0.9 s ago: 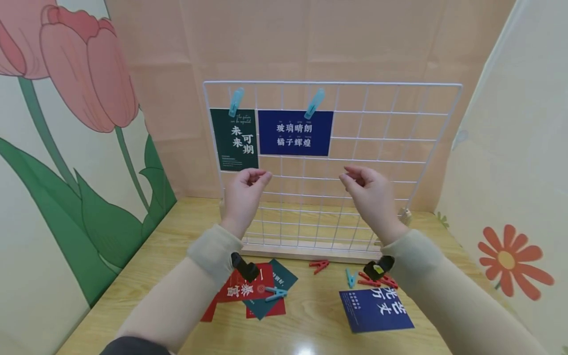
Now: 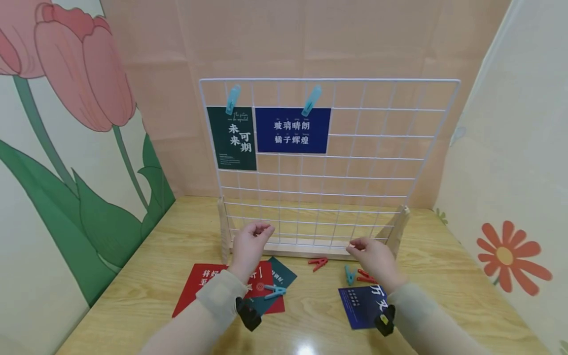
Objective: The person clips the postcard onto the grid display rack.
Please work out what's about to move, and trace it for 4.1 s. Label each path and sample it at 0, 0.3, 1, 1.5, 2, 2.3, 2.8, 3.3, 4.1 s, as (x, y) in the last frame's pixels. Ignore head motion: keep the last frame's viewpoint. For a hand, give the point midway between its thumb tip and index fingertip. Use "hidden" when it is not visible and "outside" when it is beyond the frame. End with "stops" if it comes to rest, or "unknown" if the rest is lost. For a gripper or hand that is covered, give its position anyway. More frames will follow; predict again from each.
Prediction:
red postcard with large 一夜暴富 lettering: (257, 279) (257, 279) (257, 279) (242, 282) (249, 282) (248, 282) (247, 284) (241, 276) (263, 256)
light blue clothespin: (350, 276) (350, 276) (349, 276) (344, 271) (343, 270) (345, 270) (348, 269) (352, 269) (347, 254)
left hand: (283, 226) (279, 237) (257, 253) (270, 266) (274, 271) (272, 273) (271, 271) (258, 257) (262, 230)
right hand: (359, 246) (359, 266) (359, 272) (356, 272) (355, 274) (353, 274) (354, 267) (359, 261) (360, 245)

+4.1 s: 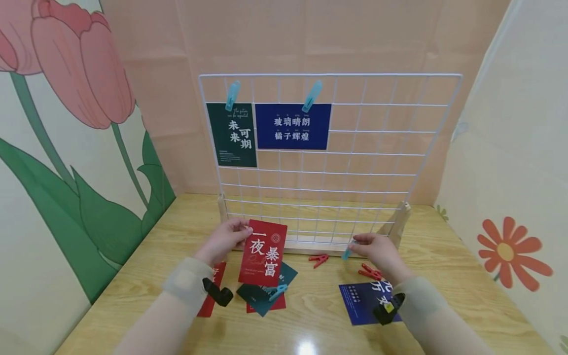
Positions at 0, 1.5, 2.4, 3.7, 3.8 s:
red postcard with large 一夜暴富 lettering: (264, 253) (318, 220) (343, 170) (358, 149) (358, 149)
light blue clothespin: (348, 250) (371, 177) (387, 114) (376, 94) (374, 95)
left hand: (263, 227) (307, 194) (328, 146) (343, 126) (343, 125)
right hand: (361, 242) (386, 168) (404, 106) (397, 80) (395, 82)

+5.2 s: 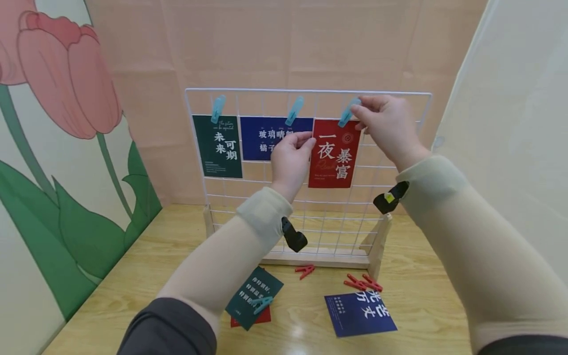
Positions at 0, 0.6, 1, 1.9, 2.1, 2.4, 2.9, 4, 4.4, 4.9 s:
left hand: (324, 136) (309, 159) (289, 188) (270, 241) (264, 251) (253, 263) (235, 274) (193, 278) stops
right hand: (362, 103) (382, 120) (371, 168) (339, 245) (329, 258) (309, 276) (284, 296) (265, 306) stops

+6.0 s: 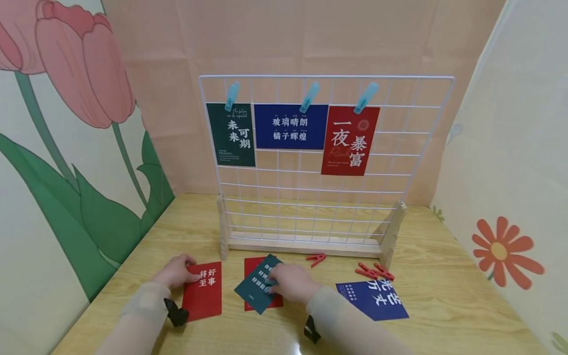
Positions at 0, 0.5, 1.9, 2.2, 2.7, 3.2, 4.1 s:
red postcard with 好事将至 lettering: (203, 291) (203, 291) (217, 269) (230, 245) (241, 220) (241, 207) (242, 205)
light blue clothespin: (270, 282) (267, 272) (278, 254) (281, 227) (276, 202) (261, 187) (248, 182)
left hand: (207, 271) (205, 264) (214, 241) (221, 222) (234, 200) (233, 189) (233, 185)
right hand: (278, 286) (277, 272) (283, 248) (288, 223) (284, 198) (271, 183) (257, 180)

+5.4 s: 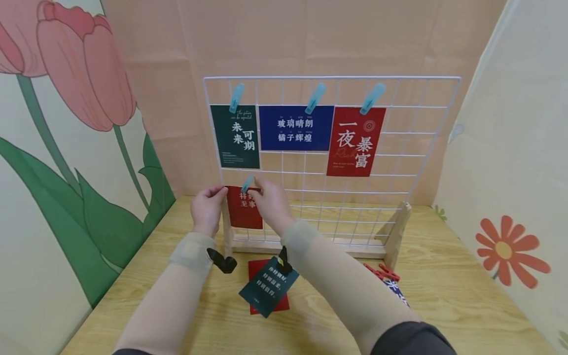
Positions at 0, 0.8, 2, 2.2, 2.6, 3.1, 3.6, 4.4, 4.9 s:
dark green postcard with three lines of text: (269, 286) (269, 286) (275, 286) (275, 285) (275, 285) (273, 287) (273, 286) (271, 278) (283, 262)
red clothespin: (374, 272) (374, 272) hidden hidden (369, 270) (367, 271) (367, 269) (368, 254) (357, 244)
left hand: (235, 186) (253, 216) (285, 268) (285, 270) (285, 269) (288, 272) (286, 270) (281, 246) (280, 236)
right hand: (260, 184) (287, 225) (357, 258) (372, 262) (377, 273) (377, 275) (376, 276) (373, 255) (361, 239)

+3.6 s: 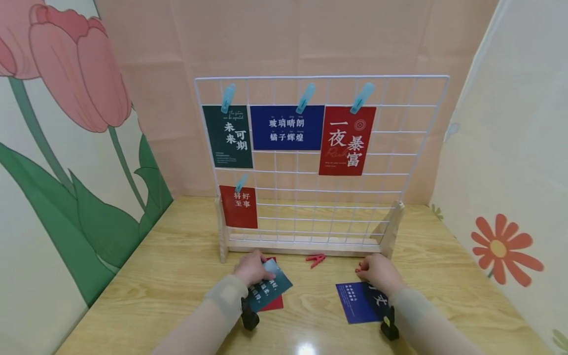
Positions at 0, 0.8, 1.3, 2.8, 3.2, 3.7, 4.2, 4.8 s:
dark green postcard with three lines of text: (267, 285) (264, 277) (276, 261) (284, 241) (285, 235) (287, 226) (291, 219) (291, 214)
red clothespin: (360, 268) (361, 253) (349, 243) (324, 212) (321, 207) (315, 196) (312, 188) (306, 186)
left hand: (281, 269) (276, 245) (274, 236) (278, 223) (280, 218) (281, 210) (284, 204) (286, 199)
right hand: (370, 275) (367, 254) (355, 238) (333, 211) (330, 205) (326, 194) (325, 185) (319, 181)

